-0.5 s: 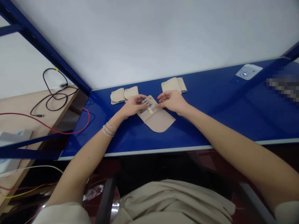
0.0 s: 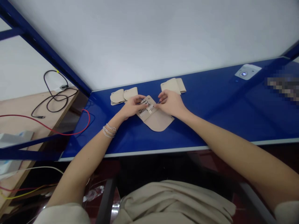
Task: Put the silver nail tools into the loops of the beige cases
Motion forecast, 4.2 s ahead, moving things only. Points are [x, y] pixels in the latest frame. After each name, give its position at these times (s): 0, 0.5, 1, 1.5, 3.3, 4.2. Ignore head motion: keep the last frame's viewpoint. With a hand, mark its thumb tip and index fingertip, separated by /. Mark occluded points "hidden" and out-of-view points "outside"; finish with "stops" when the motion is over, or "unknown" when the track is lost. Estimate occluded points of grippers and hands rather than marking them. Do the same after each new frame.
large beige manicure case: [156, 115] [154, 112] [153, 112] [154, 114] [149, 112] [149, 117]
left hand: [150, 106]/[148, 100] [148, 103]/[146, 98] [148, 104]/[146, 98] [149, 105]/[147, 99] [148, 101]/[148, 104] [153, 107]/[150, 108]
right hand: [155, 106]/[158, 99] [157, 104]/[154, 101] [157, 106]/[153, 102] [159, 105]/[157, 106] [150, 110]/[157, 107] [152, 107]/[152, 108]

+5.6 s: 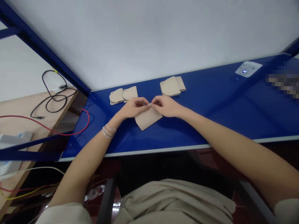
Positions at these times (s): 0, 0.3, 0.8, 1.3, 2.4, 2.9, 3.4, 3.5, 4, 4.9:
large beige manicure case: [148, 117] [148, 117] [150, 111] [149, 101] [163, 87] stops
left hand: [152, 107]/[150, 108] [152, 107]/[150, 108] [153, 108]/[149, 110] [150, 98]/[146, 99] [130, 100]/[127, 92] [127, 93]/[128, 91] [118, 91]/[112, 91] [118, 98]/[114, 92] [118, 102]/[119, 95] [123, 97]/[120, 96]
right hand: [154, 107]/[153, 107] [153, 106]/[152, 107] [152, 101]/[155, 100] [150, 104]/[152, 101] [169, 87]/[170, 79] [165, 90]/[167, 81] [165, 91]/[166, 82] [165, 91]/[166, 82] [164, 91]/[166, 82] [166, 91]/[168, 81]

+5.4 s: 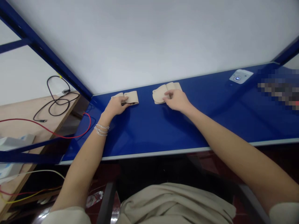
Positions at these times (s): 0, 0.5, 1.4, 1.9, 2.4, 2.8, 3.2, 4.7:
large beige manicure case: [161, 95] [160, 95] [158, 126] stops
small beige manicure case: [131, 98] [142, 105] [148, 105] [150, 107] [151, 108] [151, 107] hidden [150, 107]
stack of beige cases: [174, 86] [174, 86] [174, 86] [170, 92] [166, 92] [165, 90] [148, 99] [124, 98]
left hand: [131, 104]/[129, 98] [140, 113]/[140, 104] [147, 114]/[146, 100] [148, 114]/[148, 101] [149, 112]/[149, 101] [147, 105]/[146, 100] [145, 96]/[146, 94] [143, 110]/[147, 105]
right hand: [164, 99]/[165, 95] [161, 100]/[165, 90] [155, 106]/[152, 100] [168, 96]/[179, 84] [168, 94]/[174, 84] [169, 90]/[171, 86] [152, 102]/[152, 95] [152, 118]/[152, 113]

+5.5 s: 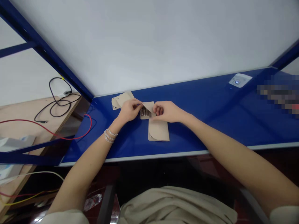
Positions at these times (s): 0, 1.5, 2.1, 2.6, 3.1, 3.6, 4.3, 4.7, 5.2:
large beige manicure case: [158, 130] [158, 130] [158, 130] [158, 133] [158, 133] [156, 130] [155, 130] [154, 130] [152, 128]
small beige manicure case: [148, 110] [158, 104] stops
left hand: [143, 105]/[144, 106] [150, 116]/[151, 103] [147, 122]/[152, 117] [152, 124]/[152, 120] [152, 123]/[153, 121] [151, 118]/[151, 121] [148, 119]/[149, 120] [149, 119]/[148, 121] [149, 116]/[148, 118]
right hand: [152, 122]/[155, 114] [167, 103]/[167, 90] [162, 110]/[157, 108] [154, 124]/[155, 121] [155, 120]/[155, 120] [154, 118]/[154, 118] [155, 118]/[154, 117] [154, 119]/[154, 118] [148, 125]/[158, 122]

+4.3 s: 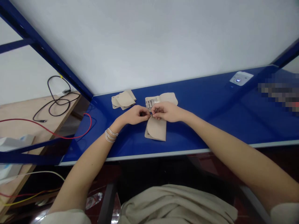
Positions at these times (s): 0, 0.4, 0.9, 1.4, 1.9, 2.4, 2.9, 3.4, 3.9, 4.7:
large beige manicure case: [156, 129] [155, 128] [154, 126] [153, 126] [155, 126] [155, 124] [158, 121] [162, 120] stops
left hand: [149, 118]/[149, 119] [149, 118]/[149, 119] [149, 115]/[148, 117] [148, 115]/[147, 117] [147, 116]/[146, 118] [149, 118]/[148, 119] [147, 119]/[146, 119] [149, 116]/[147, 116] [150, 119]/[149, 112] [149, 120]/[150, 112]
right hand: [155, 117]/[155, 116] [154, 118]/[154, 117] [148, 124]/[159, 120] [150, 121]/[156, 121] [150, 119]/[156, 120] [155, 114]/[159, 117] [166, 106]/[164, 102] [165, 113]/[162, 110] [160, 116]/[156, 109] [157, 117]/[156, 112]

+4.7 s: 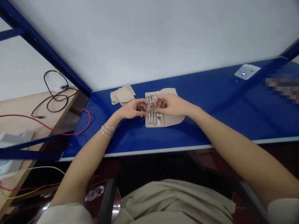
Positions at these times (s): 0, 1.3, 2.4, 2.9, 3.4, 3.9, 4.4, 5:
large beige manicure case: [164, 116] [164, 116] [164, 116] [164, 115] [163, 114] [163, 112] [163, 115] [159, 124]
silver nail clipper: [155, 118] [155, 119] [155, 118] [155, 116] [155, 114] [155, 104] [158, 97] [156, 101]
left hand: [149, 116]/[150, 107] [148, 117]/[150, 108] [148, 117]/[149, 108] [149, 114]/[149, 104] [150, 111]/[150, 101] [153, 114]/[155, 108] [152, 117]/[155, 110] [151, 117]/[154, 114]
right hand: [157, 112]/[156, 108] [160, 116]/[160, 117] [157, 116]/[159, 115] [155, 113]/[155, 110] [154, 116]/[156, 110] [154, 106]/[155, 100] [158, 96]/[160, 91] [160, 112]/[155, 107]

